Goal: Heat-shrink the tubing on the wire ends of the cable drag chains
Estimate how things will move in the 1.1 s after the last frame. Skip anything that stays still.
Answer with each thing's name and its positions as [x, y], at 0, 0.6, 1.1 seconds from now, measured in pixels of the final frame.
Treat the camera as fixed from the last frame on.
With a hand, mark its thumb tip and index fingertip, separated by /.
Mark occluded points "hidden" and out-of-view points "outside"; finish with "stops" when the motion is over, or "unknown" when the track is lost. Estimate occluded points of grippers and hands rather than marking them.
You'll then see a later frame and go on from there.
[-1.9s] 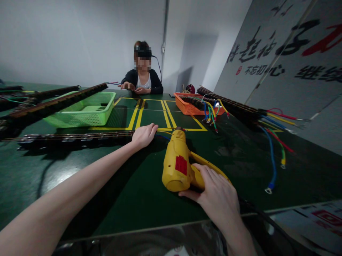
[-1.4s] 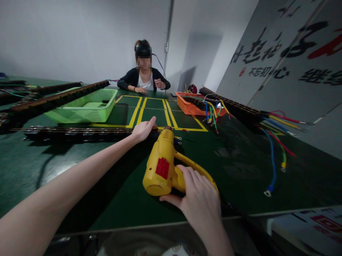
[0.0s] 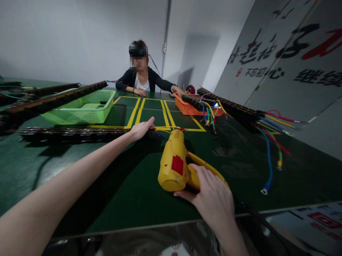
yellow heat gun: [176, 162] [142, 167] [167, 164]
right hand: [173, 191]/[190, 167] [137, 206]/[159, 169] [164, 197]/[182, 168]

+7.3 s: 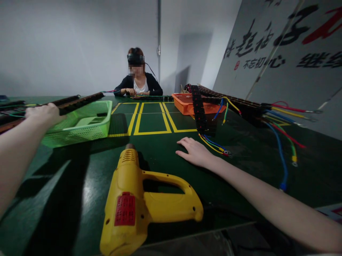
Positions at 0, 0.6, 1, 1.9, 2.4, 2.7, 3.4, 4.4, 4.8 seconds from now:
yellow heat gun: [131, 199] [131, 199] [131, 199] [131, 199] [131, 199] [131, 199] [131, 199] [126, 201] [144, 198]
black drag chain with green, red and blue wires: hidden hidden hidden [103, 147] [84, 150] [76, 150] [63, 150] [68, 151] [69, 153]
right hand: [175, 152]/[176, 144] [174, 142]/[173, 129] [216, 93]/[193, 99] [214, 141]/[207, 139] [201, 131]/[194, 134] [201, 132]/[190, 134] [180, 130]/[172, 132] [129, 227]/[139, 181] [154, 221]/[154, 178]

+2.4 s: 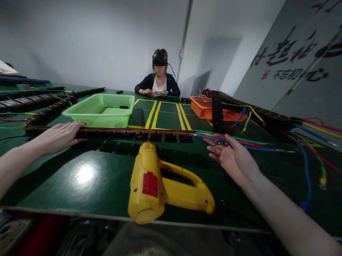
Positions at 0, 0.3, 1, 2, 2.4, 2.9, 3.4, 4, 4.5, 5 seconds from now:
yellow heat gun: [149, 181] [149, 181] [149, 181] [147, 181] [161, 183] [189, 182] [192, 183] [199, 185] [228, 192] [189, 180]
black drag chain with green, red and blue wires: [112, 134] [106, 132] [98, 130] [99, 132] [101, 134] [101, 135] [99, 135] [103, 134] stops
left hand: [84, 136]/[82, 126] [83, 135]/[81, 125] [89, 135]/[86, 115] [96, 120]/[89, 120] [157, 131]/[155, 127] [153, 137]/[151, 133] [149, 137]/[148, 133] [149, 138]/[152, 132] [160, 140]/[166, 137] [167, 137]/[166, 135]
right hand: [221, 134]/[214, 136] [221, 135]/[210, 135] [198, 131]/[191, 132] [155, 197]/[159, 168] [172, 201]/[172, 168] [207, 183]/[202, 189] [211, 176]/[203, 182] [231, 181]/[218, 184] [269, 194]/[252, 195] [218, 180]/[212, 188]

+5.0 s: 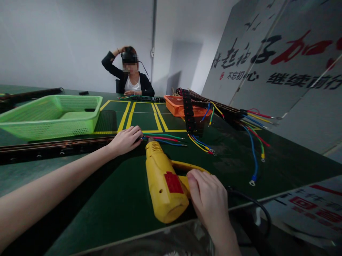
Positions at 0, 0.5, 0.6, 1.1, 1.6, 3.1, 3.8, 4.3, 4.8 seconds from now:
yellow heat gun: [167, 180] [162, 183] [168, 182] [197, 181] [197, 180] [155, 178] [168, 178] [202, 177] [184, 177]
black drag chain with green, red and blue wires: [61, 148] [66, 148] [65, 147] [61, 148] [57, 148] [56, 149] stops
left hand: [142, 139]/[141, 137] [141, 138]/[140, 138] [142, 139]/[140, 137] [141, 139]/[140, 137] [137, 139]/[137, 138] [139, 143]/[142, 130] [139, 143]/[143, 132] [138, 141]/[143, 133] [138, 141]/[143, 135]
right hand: [190, 175]/[187, 183] [186, 175]/[184, 178] [191, 174]/[188, 177] [221, 173]/[213, 173] [223, 174]/[212, 173] [178, 178]/[175, 180] [184, 171]/[184, 181] [218, 171]/[210, 175] [204, 171]/[196, 177]

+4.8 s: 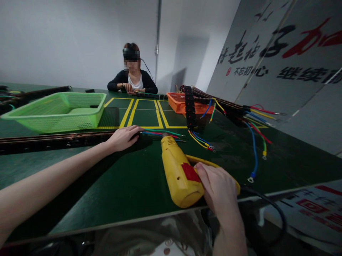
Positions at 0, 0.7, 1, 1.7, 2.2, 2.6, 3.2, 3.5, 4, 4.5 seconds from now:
yellow heat gun: [182, 171] [152, 175] [170, 174] [188, 173] [162, 169] [143, 170] [154, 169] [175, 170] [198, 172] [178, 176]
left hand: [139, 136]/[143, 130] [140, 135]/[143, 132] [140, 135]/[142, 132] [137, 136]/[139, 132] [140, 134]/[141, 130] [139, 135]/[142, 131] [144, 133]/[144, 129] [151, 134]/[146, 129] [141, 134]/[141, 132] [140, 133]/[140, 132]
right hand: [200, 164]/[193, 170] [167, 168]/[169, 180] [185, 166]/[184, 174] [206, 165]/[199, 169] [179, 164]/[175, 170] [155, 166]/[156, 169] [138, 209]/[157, 151] [165, 206]/[177, 151] [190, 199]/[201, 155] [164, 210]/[183, 157]

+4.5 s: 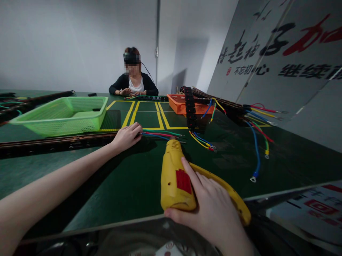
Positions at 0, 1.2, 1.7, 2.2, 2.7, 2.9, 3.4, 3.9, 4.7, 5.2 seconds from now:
yellow heat gun: [178, 176] [159, 172] [206, 175] [179, 175] [142, 172] [142, 172] [180, 178] [208, 179] [143, 175] [167, 177]
black drag chain with green, red and blue wires: [63, 144] [60, 145] [61, 144] [57, 144] stops
left hand: [141, 135]/[141, 133] [140, 135]/[142, 133] [141, 135]/[142, 134] [135, 130]/[138, 130] stops
right hand: [165, 209]/[183, 157] [147, 212]/[163, 152] [204, 190]/[207, 157] [171, 202]/[184, 155] [124, 211]/[149, 152] [124, 213]/[148, 153] [173, 217]/[178, 154] [203, 201]/[208, 156] [124, 218]/[149, 154] [159, 224]/[169, 154]

